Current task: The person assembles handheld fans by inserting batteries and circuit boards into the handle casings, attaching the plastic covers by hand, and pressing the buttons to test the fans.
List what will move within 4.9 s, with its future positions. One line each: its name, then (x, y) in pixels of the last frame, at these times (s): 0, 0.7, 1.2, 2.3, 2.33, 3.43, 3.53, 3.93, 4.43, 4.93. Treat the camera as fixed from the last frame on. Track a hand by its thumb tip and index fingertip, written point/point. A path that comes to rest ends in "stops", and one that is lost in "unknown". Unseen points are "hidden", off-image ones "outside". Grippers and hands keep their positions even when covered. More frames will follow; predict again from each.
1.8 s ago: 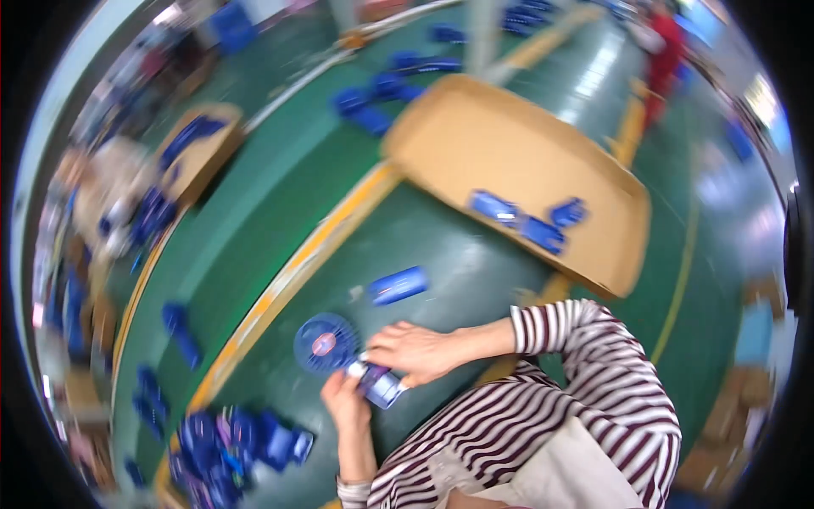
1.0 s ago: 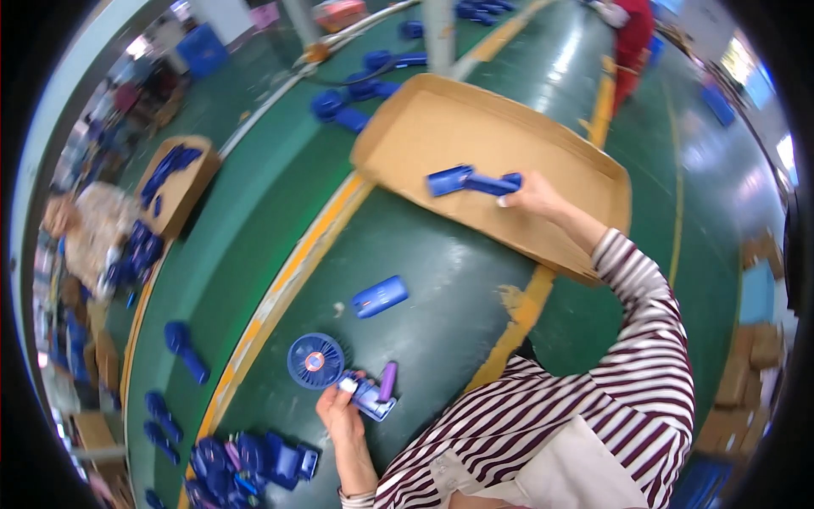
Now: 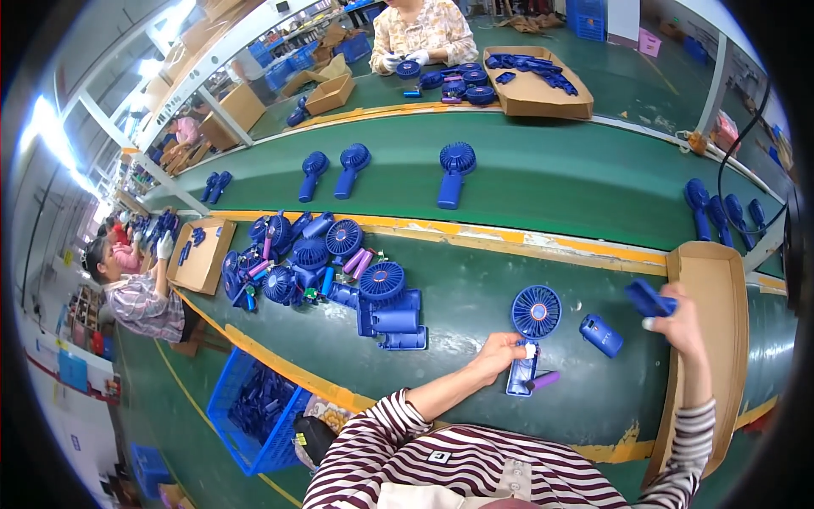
blue handheld fan: (532, 333) (517, 333) (520, 329) (532, 338) (533, 342) (542, 343) (530, 347) (536, 351) (517, 353) (511, 333)
bunch of blue plastic casing parts: (651, 300) (580, 295) (613, 248) (489, 295) (487, 299) (470, 245) (454, 247) (443, 120) hidden hidden
left hand: (531, 352)/(536, 347) (519, 352)/(525, 350) (521, 349)/(527, 347) (533, 356)/(531, 357) (531, 356)/(529, 358) (533, 366)/(537, 365) (526, 365)/(532, 363) (525, 369)/(533, 367) (516, 370)/(524, 369) (511, 348)/(520, 345)
right hand: (653, 328)/(662, 306) (593, 308)/(600, 287) (623, 260)/(624, 238) (501, 291)/(496, 264) (497, 291)/(493, 263) (472, 232)/(470, 229) (457, 230)/(456, 226) (446, 116)/(446, 120) (495, 197)/(497, 198) (570, 372)/(568, 362)

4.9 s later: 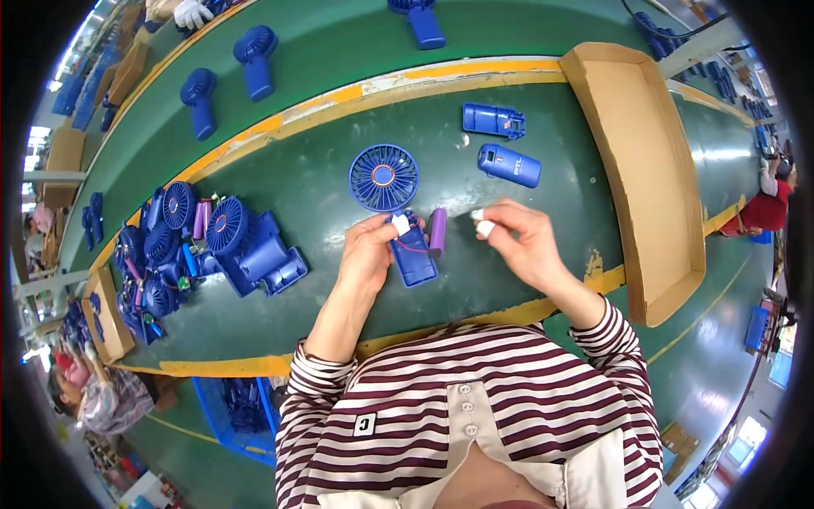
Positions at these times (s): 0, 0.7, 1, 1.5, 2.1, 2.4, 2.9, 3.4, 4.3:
blue handheld fan: (394, 207) (385, 213) (391, 211) (395, 210) (396, 212) (394, 216) (391, 227) (396, 229) (396, 220)
purple battery: (438, 230) (441, 235) (429, 251) (416, 249) (416, 250) (421, 262) (428, 263) (430, 268) (425, 263)
left hand: (403, 224)/(412, 216) (397, 230)/(403, 220) (403, 224)/(411, 216) (404, 227)/(413, 219) (405, 226)/(414, 221) (405, 231)/(415, 223) stops
right hand: (489, 226)/(481, 214) (453, 249)/(442, 222) (446, 268)/(432, 243) (424, 285)/(415, 261) (429, 290)/(414, 263) (433, 291)/(431, 239) (432, 288)/(447, 237) (429, 267)/(440, 224) (438, 249)/(449, 195)

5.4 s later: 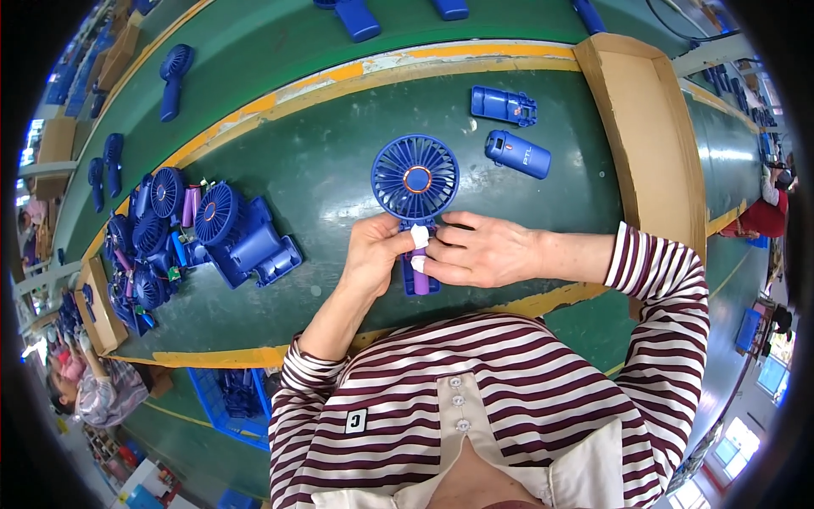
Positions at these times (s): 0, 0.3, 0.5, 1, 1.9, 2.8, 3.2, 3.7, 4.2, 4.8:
blue handheld fan: (417, 214) (389, 204) (391, 201) (379, 193) (385, 183) (373, 191) (362, 188) (361, 187) (370, 186) (376, 188)
purple battery: (421, 271) (416, 254) (417, 253) (416, 241) (418, 240) (425, 239) (420, 238) hidden hidden hidden
blue handle cover: (504, 107) (504, 107) (504, 107) (504, 107) (483, 107) (493, 210) (424, 228) (405, 226) (405, 229) (417, 224)
left hand: (419, 233)/(425, 221) (408, 223)/(415, 207) (406, 221)/(412, 205) (402, 208)/(409, 197) (401, 211)/(409, 198) (385, 197)/(408, 196) (373, 196)/(401, 192) (371, 193)/(401, 190) (407, 196)/(416, 199) (404, 199)/(418, 192)
right hand: (452, 268)/(426, 260) (462, 233)/(448, 190) (455, 227)/(448, 181) (437, 241)/(445, 185) (494, 115)/(478, 80) (504, 234)/(508, 194) (443, 253)/(442, 201) (425, 252)/(423, 203) (424, 251)/(426, 207) (419, 243)/(425, 228)

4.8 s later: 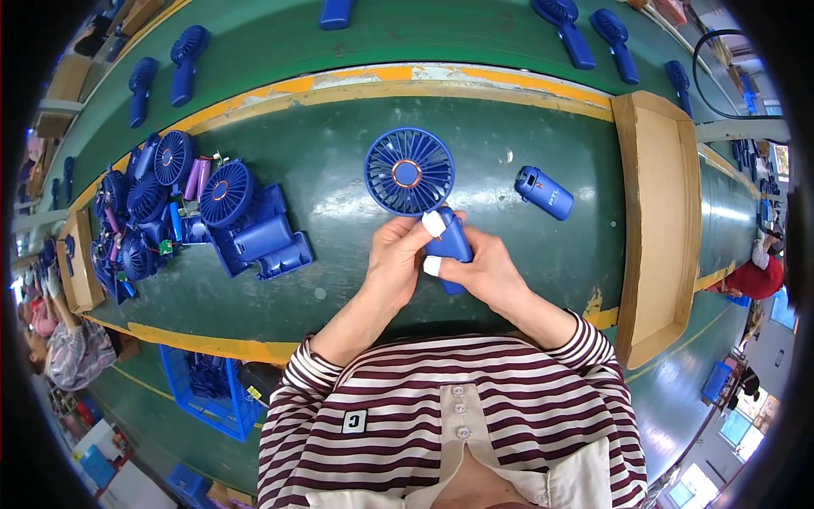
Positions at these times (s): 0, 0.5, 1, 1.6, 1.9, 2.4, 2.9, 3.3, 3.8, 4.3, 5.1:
blue handheld fan: (424, 207) (425, 212) (423, 199) (501, 29) outside (678, 78) stops
blue handle cover: (449, 248) (450, 252) (448, 235) (508, 74) (544, 12) (595, 49) stops
round blue fan head: (225, 193) (225, 193) (225, 193) (225, 193) (225, 193) (216, 202) (170, 211) (499, 272) (483, 191) (476, 192) (418, 150)
blue handle casing: (225, 253) (225, 253) (225, 253) (225, 253) (225, 253) (225, 253) (216, 258) (227, 241) (384, 245) (423, 262) (403, 237)
purple battery: (202, 178) (202, 178) (202, 178) (202, 178) (202, 178) (202, 178) (272, 225) (395, 296) (504, 282) stops
small green circuit board: hidden hidden hidden (213, 164) (213, 164) (213, 164) (280, 211) (405, 291) (488, 268) (488, 268) (469, 238)
left hand: (434, 217)/(445, 211) (437, 222)/(448, 215) (436, 227)/(441, 197) (434, 228)/(435, 195) (421, 269)/(427, 243) (408, 291)/(413, 269) (235, 253)/(203, 251) (239, 246)/(214, 236) (382, 244)/(388, 212) (423, 263)/(445, 230) (409, 193)/(413, 200)
right hand: (437, 263)/(444, 248) (430, 260)/(436, 257) (438, 251)/(431, 238) (498, 98)/(509, 88) (535, 25)/(552, 18) (227, 213)/(241, 142) (200, 177)/(207, 92) (539, 272)/(509, 120) (461, 181)/(429, 126) (450, 185)/(406, 143) (459, 233)/(462, 214)

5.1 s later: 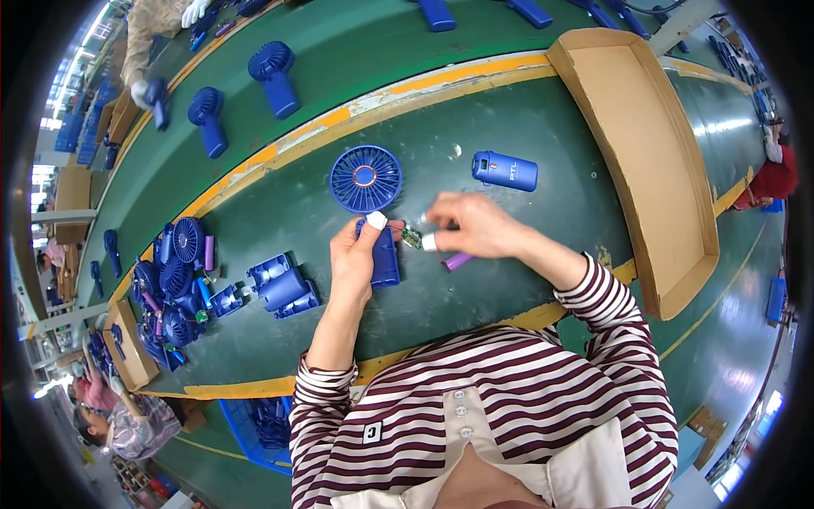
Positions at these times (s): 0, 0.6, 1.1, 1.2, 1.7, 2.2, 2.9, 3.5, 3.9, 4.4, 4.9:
round blue fan head: (365, 177) (390, 148) (373, 161) (373, 176) (413, 204) (387, 185) (374, 185) (357, 194) (355, 196) (363, 196) (374, 201)
blue handle casing: (379, 255) (401, 248) (378, 250) (375, 263) (403, 275) (401, 267) (415, 260) (403, 260) (403, 261) (409, 267) (410, 275)
purple battery: (458, 260) (448, 275) (454, 259) (448, 267) (456, 287) (439, 281) (440, 253) (430, 213) (432, 205) (435, 237) (427, 272)
small green circuit board: (412, 238) (426, 251) (393, 246) (385, 264) (387, 306) (389, 264) (388, 240) (359, 232) (361, 233) (364, 238) (380, 251)
left hand: (377, 215)/(386, 220) (394, 206)/(409, 206) (377, 202)/(394, 210) (386, 211)/(399, 216) (423, 226)/(434, 228) (403, 229)/(414, 224) (384, 223)/(400, 226) (378, 215)/(407, 210) (376, 214)/(408, 208) (383, 222)/(407, 216) (409, 248)/(416, 238)
right hand: (432, 237)/(431, 218) (445, 258)/(415, 270) (444, 268)/(428, 254) (442, 253)/(425, 239) (446, 268)/(430, 262) (436, 261)/(423, 251) (435, 238)/(423, 230) (430, 226)/(413, 211) (431, 223)/(414, 209) (431, 235)/(418, 225) (438, 254)/(427, 244)

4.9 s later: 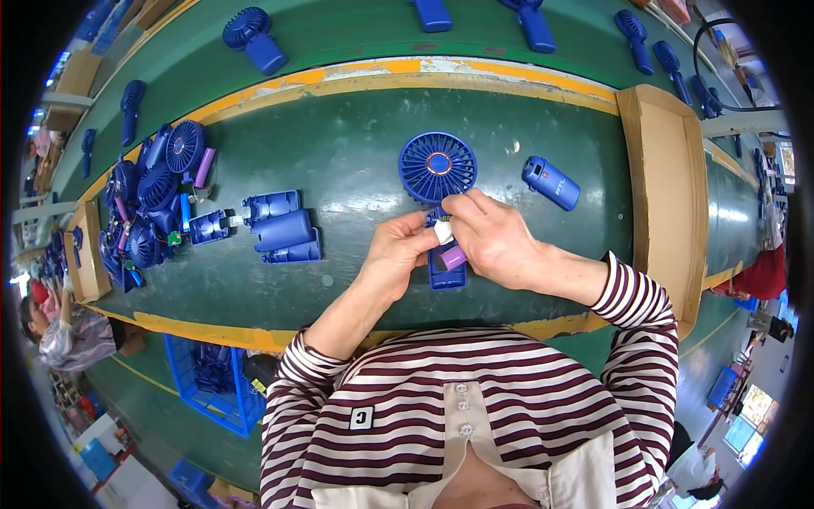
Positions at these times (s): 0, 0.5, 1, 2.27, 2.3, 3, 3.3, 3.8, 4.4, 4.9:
round blue fan head: (438, 167) (443, 171) (435, 172) (426, 162) (425, 161) (430, 163) (423, 167) (399, 172) (401, 162) (419, 167)
purple battery: (453, 257) (457, 262) (456, 252) (477, 233) (477, 238) (446, 238) (443, 253) (447, 252) (444, 244) (453, 251)
left hand: (442, 226)/(449, 218) (446, 231)/(451, 228) (436, 227)/(447, 224) (436, 215)/(445, 212) (437, 215)/(446, 211) (440, 215)/(448, 213) (438, 219)/(444, 215) (432, 218)/(439, 206) (429, 210)/(432, 199) (440, 218)/(449, 209)
right hand: (469, 242)/(464, 229) (469, 245)/(464, 230) (466, 239)/(464, 230) (485, 262)/(475, 221) (484, 265)/(478, 224) (440, 287)/(441, 250) (440, 288)/(474, 228) (445, 276)/(467, 232) (461, 238)/(485, 190) (555, 206)/(570, 175)

